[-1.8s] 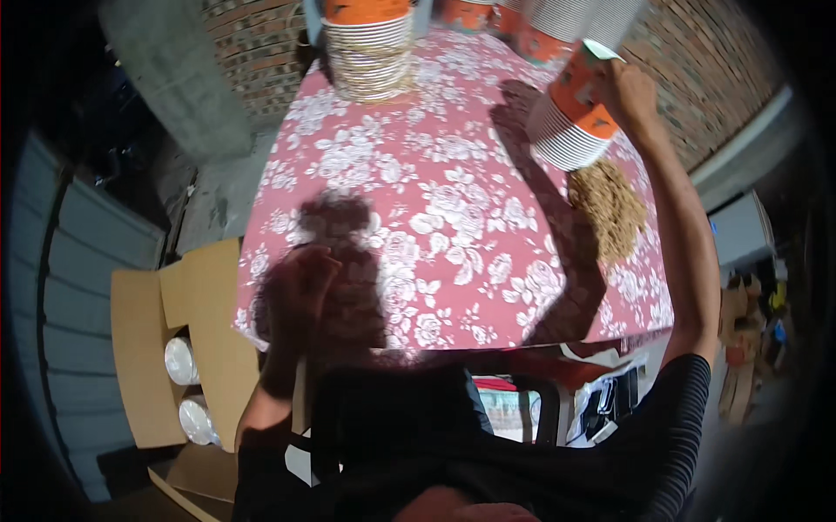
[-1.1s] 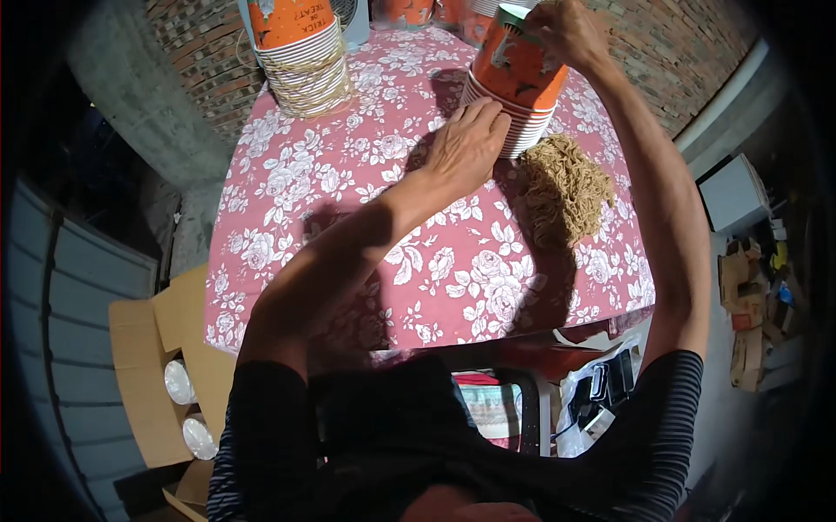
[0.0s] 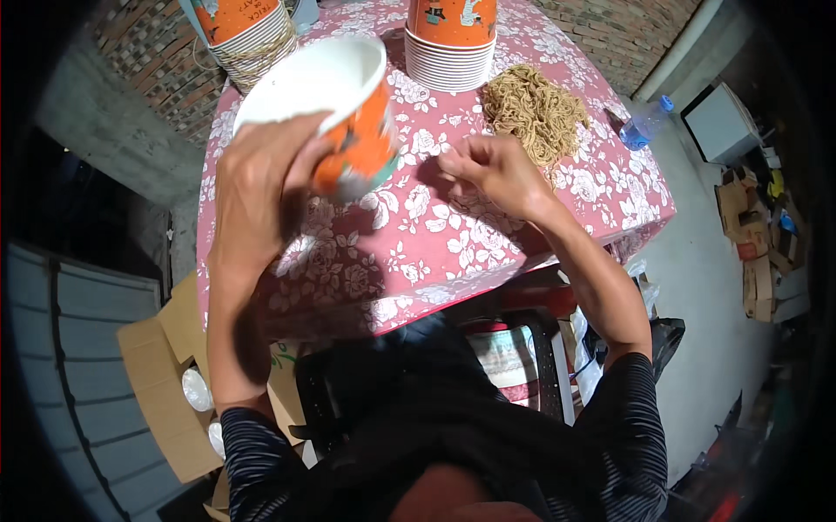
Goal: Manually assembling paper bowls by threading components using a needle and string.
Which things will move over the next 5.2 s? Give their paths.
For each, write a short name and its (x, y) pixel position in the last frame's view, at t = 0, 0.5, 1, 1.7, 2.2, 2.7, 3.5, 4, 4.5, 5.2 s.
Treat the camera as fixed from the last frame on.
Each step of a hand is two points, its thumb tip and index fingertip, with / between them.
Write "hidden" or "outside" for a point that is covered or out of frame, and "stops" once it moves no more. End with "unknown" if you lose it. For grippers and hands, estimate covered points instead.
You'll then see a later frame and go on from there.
orange Halloween paper bowl: (327, 120) (314, 165) (313, 162) (316, 163) (316, 163) (316, 163) (316, 163) (316, 163) (316, 163) (345, 152)
piece of tan twine: hidden hidden hidden hidden (490, 128) (460, 226) (453, 249) (444, 197) (364, 376) (394, 295)
left hand: (315, 140)/(327, 114) (325, 220)/(328, 206) (326, 217)/(328, 205) (335, 228)/(337, 207) (397, 245)/(362, 195) (430, 216)/(452, 206) (444, 245)/(450, 241) (376, 293)/(379, 294) (330, 354)/(324, 341) (339, 228)/(315, 195)
right hand: (445, 161)/(452, 181) (522, 83)/(526, 73) (522, 77)/(522, 66) (526, 81)/(516, 74) (463, 115)/(462, 111) (447, 163)/(436, 166) (453, 217)/(446, 189) (536, 127)/(528, 115) (491, 140)/(476, 117) (407, 293)/(409, 295)

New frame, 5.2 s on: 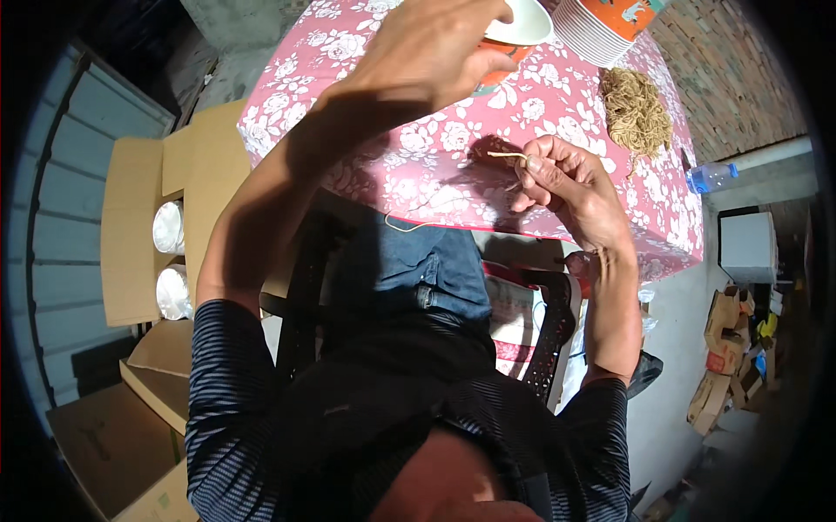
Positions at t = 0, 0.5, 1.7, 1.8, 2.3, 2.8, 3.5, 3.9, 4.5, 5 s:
orange Halloween paper bowl: (496, 37) (465, 155) (415, 273) (417, 269) (417, 272) (406, 274) (405, 273) (412, 277) (428, 278) (428, 289)
piece of tan twine: (509, 157) (531, 296) (436, 324) (436, 322) (434, 324) hidden hidden hidden (431, 311) (462, 317)
left hand: (508, 64)/(506, 28) (435, 170)/(439, 129) (407, 337)/(402, 308) (404, 334)/(409, 299) (407, 339)/(413, 304) (402, 333)/(412, 315) (404, 331)/(409, 327) (402, 335)/(409, 330) (391, 296)/(385, 276) (456, 324)/(467, 315)
right hand: (528, 158)/(521, 166) (566, 252)/(562, 249) (436, 329)/(440, 325) (438, 328)/(441, 324) (436, 329)/(440, 326) (434, 333)/(439, 331) (430, 339)/(433, 335) (437, 336)/(421, 316) (453, 322)/(443, 316) (467, 342)/(466, 318)

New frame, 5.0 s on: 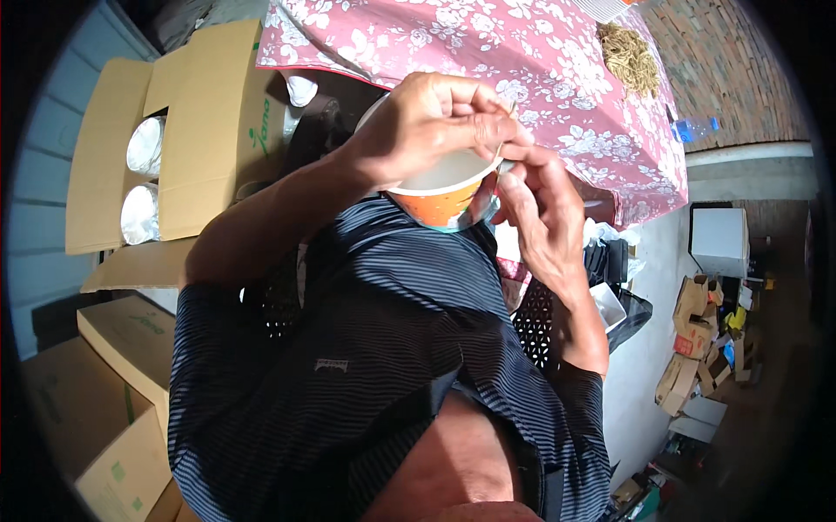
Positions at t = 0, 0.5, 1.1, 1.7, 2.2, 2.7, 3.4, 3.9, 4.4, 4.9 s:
orange Halloween paper bowl: (441, 163) (490, 181) (478, 170) (486, 169) (484, 170) (484, 170) (482, 169) (479, 165) stops
piece of tan twine: (504, 141) (549, 232) (546, 194) (538, 203) (537, 202) (537, 198) (533, 204) (532, 203) (533, 203) (554, 203)
left hand: (507, 129)/(509, 138) (551, 233)/(534, 234) (541, 183)/(533, 191) (532, 211)/(544, 200) (539, 189)/(536, 187) (541, 193)/(541, 195) (531, 197)/(528, 196) (539, 191)/(528, 203) (537, 187)/(539, 187) (534, 193)/(543, 191)
right hand: (505, 177)/(503, 152) (604, 210)/(604, 205) (545, 212)/(547, 206) (543, 215)/(526, 221) (542, 211)/(535, 205) (535, 203)/(534, 201) (542, 209)/(538, 206) (538, 215)/(542, 209) (540, 208)/(535, 211) (573, 208)/(561, 211)

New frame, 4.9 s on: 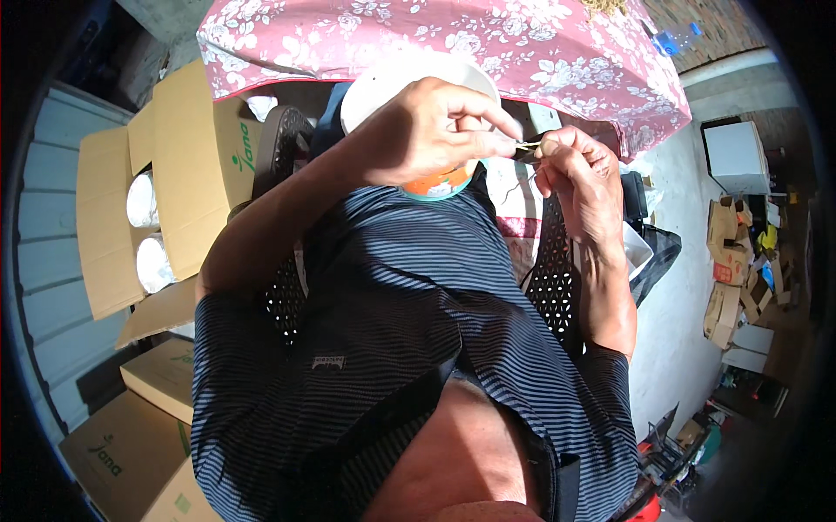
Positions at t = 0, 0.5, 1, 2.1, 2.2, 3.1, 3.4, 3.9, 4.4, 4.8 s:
orange Halloween paper bowl: (425, 127) (433, 124) (463, 125) (407, 127) (408, 127) (394, 150) (385, 165) (404, 131) stops
piece of tan twine: (526, 146) (520, 164) (583, 138) (555, 84) (549, 83) (531, 39) (608, 32) (440, 143) stops
left hand: (496, 141)/(510, 136) (497, 158)/(499, 156) (488, 154)/(492, 151) (349, 85)/(337, 96) (352, 79)/(339, 94) (405, 142)/(397, 134) (383, 119)/(380, 118) (394, 135)/(394, 126) (401, 146)/(406, 124) (400, 148)/(408, 124)
right hand: (551, 147)/(538, 153) (538, 175)/(534, 176) (685, 141)/(662, 128) (669, 70)/(644, 48) (665, 71)/(639, 50) (581, 13)/(549, 1) (610, 48)/(577, 42) (458, 157)/(457, 184) (461, 157)/(448, 178) (457, 153)/(444, 176)

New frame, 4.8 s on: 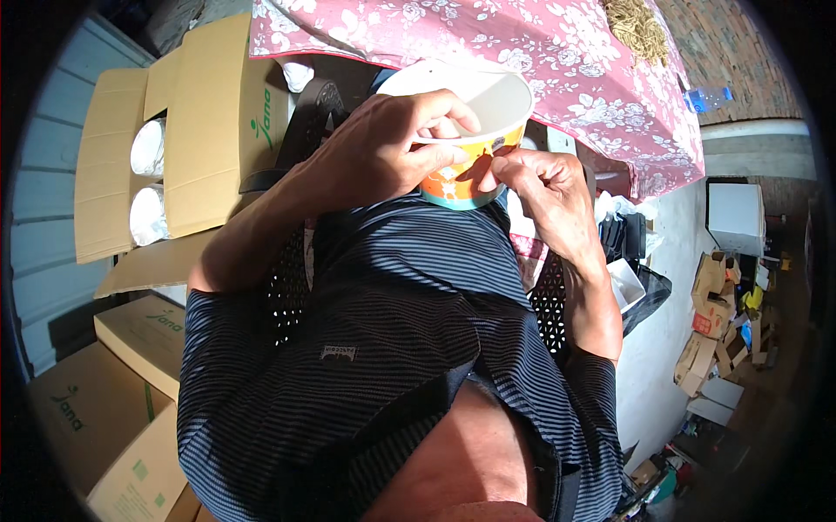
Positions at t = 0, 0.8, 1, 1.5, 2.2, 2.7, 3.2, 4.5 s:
piece of tan twine: (491, 154) (499, 127) (501, 121) (505, 102) (491, 176) (512, 174) (514, 138) (496, 168)
left hand: (452, 150)/(464, 128) (474, 157)/(483, 154) (474, 157)/(468, 158) (452, 153)/(445, 148) (471, 119)/(465, 125) (494, 152)/(488, 154) (489, 158)/(482, 164) (481, 180)/(502, 158)
right hand: (506, 167)/(486, 186) (496, 175)/(481, 189) (495, 176)/(482, 193) (521, 133)/(527, 122) (506, 178)/(515, 172) (526, 197)/(544, 188) (533, 132)/(541, 126) (506, 189)/(510, 184)

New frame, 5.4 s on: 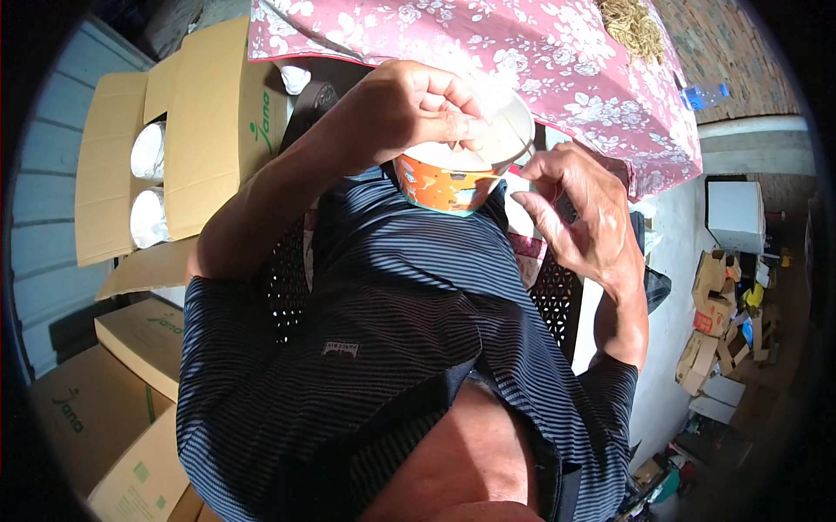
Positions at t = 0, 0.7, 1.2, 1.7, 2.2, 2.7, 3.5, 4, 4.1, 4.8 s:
piece of tan twine: (503, 144) (501, 131) (488, 143) (489, 164) (513, 162) (504, 158) stops
left hand: (474, 136)/(476, 127) (470, 144)/(468, 142) (468, 142)/(470, 136) (477, 178)/(494, 144) (484, 159)/(489, 144) (477, 154)/(472, 139) (504, 155)/(501, 145) (509, 149)/(502, 133) (505, 149)/(499, 134) (489, 139)/(488, 119)
right hand: (523, 198)/(534, 180) (487, 188)/(497, 151) (491, 171)/(496, 165) (498, 177)/(501, 174) (506, 170)/(508, 166) (498, 172)/(507, 171) (516, 170)/(519, 172) (520, 168)/(521, 175) (518, 167)/(519, 176) (511, 171)/(516, 163)

